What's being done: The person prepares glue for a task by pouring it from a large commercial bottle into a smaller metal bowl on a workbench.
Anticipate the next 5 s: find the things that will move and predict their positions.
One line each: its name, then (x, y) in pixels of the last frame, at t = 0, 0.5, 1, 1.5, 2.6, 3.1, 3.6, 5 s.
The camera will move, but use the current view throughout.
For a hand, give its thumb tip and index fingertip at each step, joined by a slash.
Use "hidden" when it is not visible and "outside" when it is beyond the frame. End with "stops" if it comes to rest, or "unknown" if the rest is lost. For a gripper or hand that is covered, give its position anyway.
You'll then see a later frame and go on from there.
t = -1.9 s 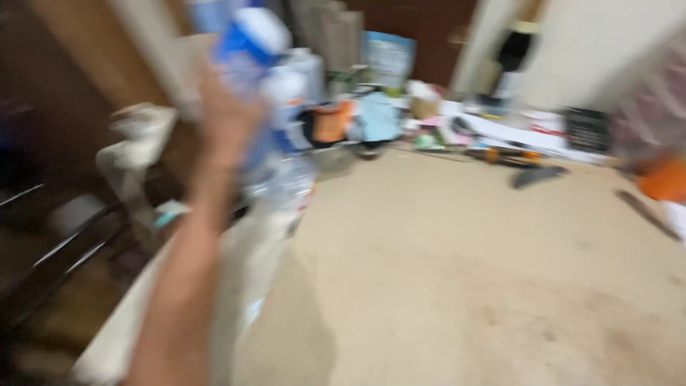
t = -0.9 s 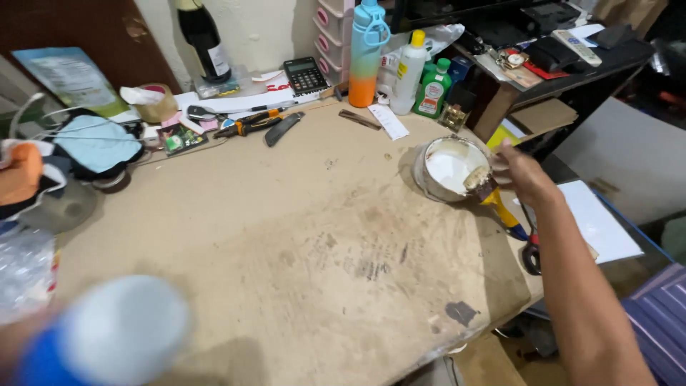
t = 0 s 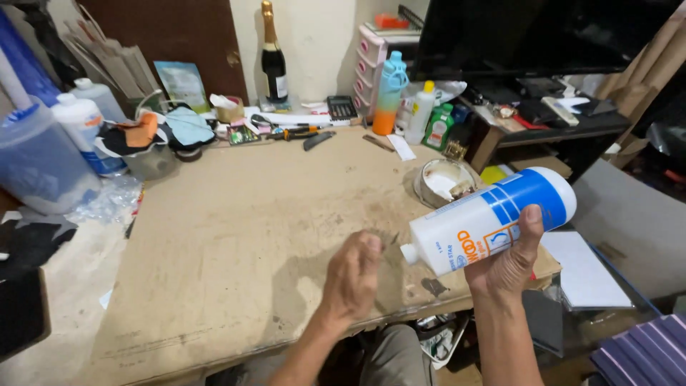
white and blue glue bottle: (490, 222) (484, 220) (521, 229) (546, 175) (520, 151) (515, 146) (514, 147) (502, 136)
small white bottle cap: (408, 253) (438, 225) (460, 204) (478, 187) (462, 163) (456, 165) (452, 169) (448, 179)
left hand: (371, 245)/(384, 257) (384, 228)/(392, 247) (429, 236)/(427, 244) (475, 198)/(471, 181) (461, 166)/(460, 156) (454, 166)/(459, 157) (449, 170)/(456, 160) (445, 181)/(452, 175)
right hand: (529, 210)/(511, 187) (529, 222)/(506, 185) (535, 231)/(541, 219) (573, 173)/(556, 165) (540, 145)/(535, 143) (527, 141)/(530, 134) (518, 139)/(537, 132) (501, 125)/(522, 120)

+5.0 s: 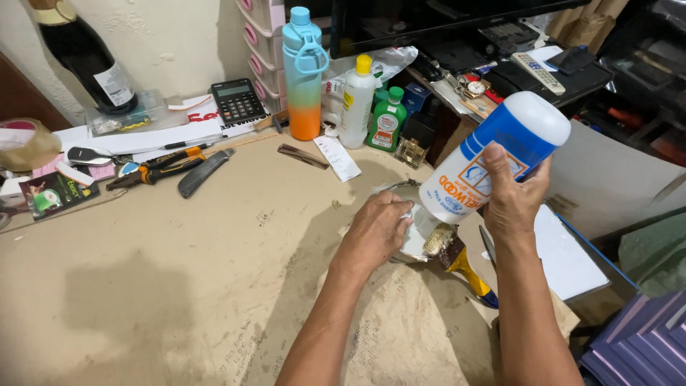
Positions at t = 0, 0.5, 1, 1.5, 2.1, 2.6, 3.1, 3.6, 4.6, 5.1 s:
right hand: (489, 145)/(519, 129) (505, 145)/(530, 122) (496, 146)/(531, 126) (516, 152)/(536, 136) (507, 156)/(528, 136) (461, 153)/(501, 139) (475, 151)/(505, 144) (481, 151)/(507, 143) (475, 154)/(507, 141) (457, 159)/(499, 139)

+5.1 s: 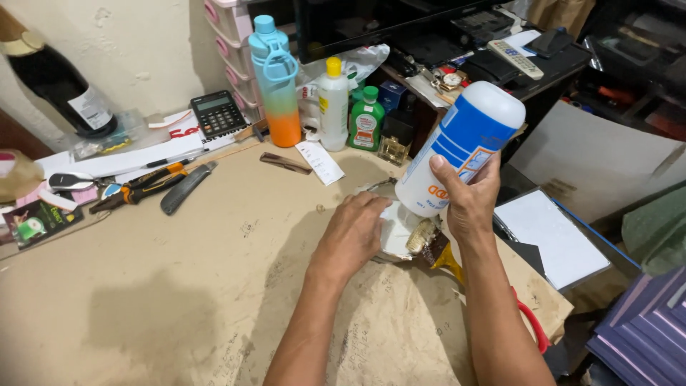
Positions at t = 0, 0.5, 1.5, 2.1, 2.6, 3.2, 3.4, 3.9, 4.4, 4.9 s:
white and blue glue bottle: (459, 150) (464, 148) (467, 151) (465, 155) (463, 157) (460, 153) (455, 153) (458, 152) (444, 154) (401, 165)
small white bottle cap: hidden hidden (384, 206) (394, 194) (370, 203) (311, 216) (309, 223) (298, 218) stops
metal glue bowl: (397, 225) (397, 225) (397, 225) (397, 225) (397, 225) (397, 225) (397, 225) (394, 223) (376, 226) (363, 248)
left hand: (380, 219)/(393, 204) (381, 222)/(391, 212) (383, 216)/(388, 198) (397, 200)/(390, 189) (366, 213)/(370, 188) (315, 228)/(307, 198) (315, 236)/(305, 199) (371, 228)/(367, 221) (344, 228)/(348, 219) (351, 228)/(323, 192)
right hand: (431, 155)/(472, 132) (441, 153)/(476, 133) (452, 147)/(478, 137) (449, 147)/(476, 140) (442, 150)/(473, 143) (438, 150)/(468, 136) (431, 152)/(462, 139) (436, 152)/(466, 136) (420, 157)/(450, 139) (376, 178)/(405, 153)

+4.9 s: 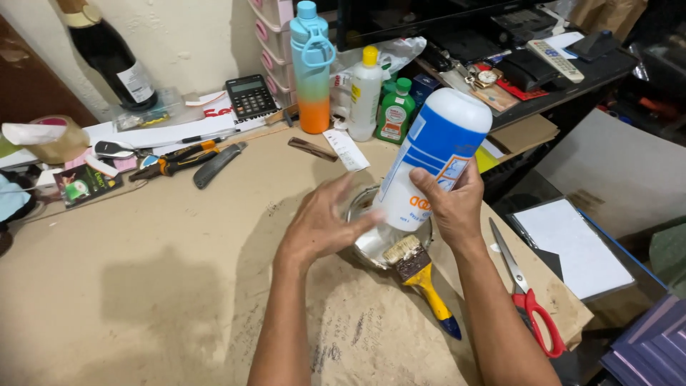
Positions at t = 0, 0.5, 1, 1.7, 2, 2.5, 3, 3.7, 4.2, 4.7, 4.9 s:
white and blue glue bottle: (433, 160) (406, 153) (395, 147) (390, 152) (390, 153) (393, 154) (397, 149) (416, 150) (402, 153) (399, 151) (409, 145)
yellow-handled paintbrush: (421, 279) (421, 279) (421, 274) (496, 200) (470, 196) (462, 197) (478, 181) (478, 181) (478, 181) hidden hidden
left hand: (380, 216)/(352, 180) (426, 210)/(390, 155) (413, 194)/(373, 155) (416, 174)/(375, 147) (412, 177)/(371, 143) (412, 180)/(372, 144) (418, 181)/(387, 142) (433, 201)/(396, 145) (403, 148)/(387, 141) (383, 144)/(385, 143) (390, 154)/(385, 134)
right hand: (407, 171)/(437, 148) (410, 169)/(425, 124) (426, 305)/(437, 276) (483, 225)/(488, 196) (452, 207)/(470, 191) (436, 226)/(443, 209) (425, 170)/(435, 137) (422, 167)/(405, 141) (413, 151)/(415, 130) (403, 154)/(421, 123) (402, 165)/(436, 111)

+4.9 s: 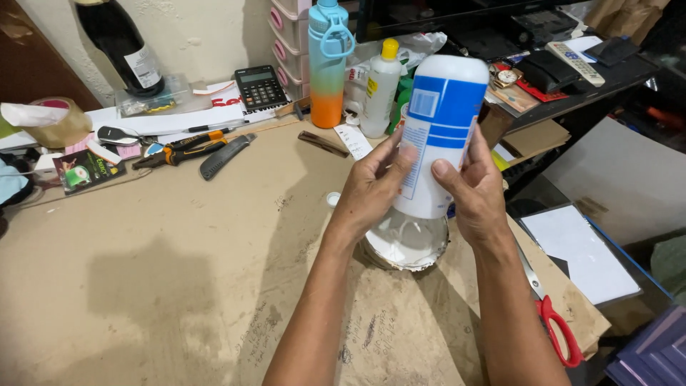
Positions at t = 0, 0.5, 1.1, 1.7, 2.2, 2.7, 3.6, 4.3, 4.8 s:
white and blue glue bottle: (437, 138) (472, 133) stops
left hand: (421, 147)/(410, 127) (452, 188)/(433, 118) (455, 194)/(436, 119) (453, 201)/(434, 126) (453, 199)/(432, 127) (453, 197)/(431, 126) (452, 202)/(432, 129) stops
right hand: (429, 159)/(464, 104) (454, 185)/(488, 111) (457, 194)/(486, 119) (459, 198)/(484, 125) (456, 195)/(480, 125) (456, 192)/(477, 126) (456, 198)/(475, 131) stops

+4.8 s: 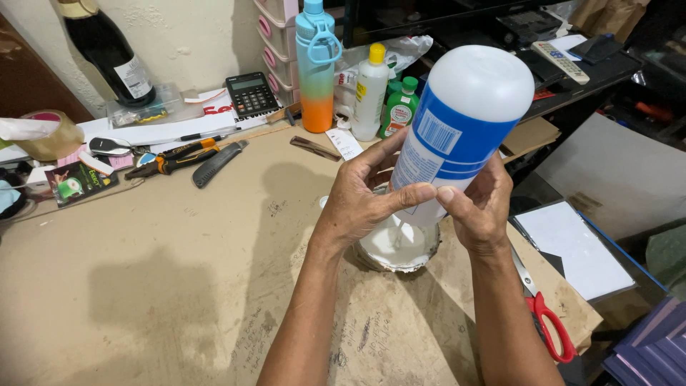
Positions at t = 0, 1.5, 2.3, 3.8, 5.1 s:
white and blue glue bottle: (454, 135) (459, 135) (440, 134) (450, 134) (442, 140)
left hand: (435, 199)/(413, 128) (432, 204)/(413, 127) (423, 189)/(403, 126) (428, 196)/(409, 122) (421, 187)/(414, 129)
right hand: (438, 196)/(453, 130) (439, 200)/(459, 131) (422, 187)/(447, 122) (432, 191)/(459, 129) (445, 193)/(465, 138)

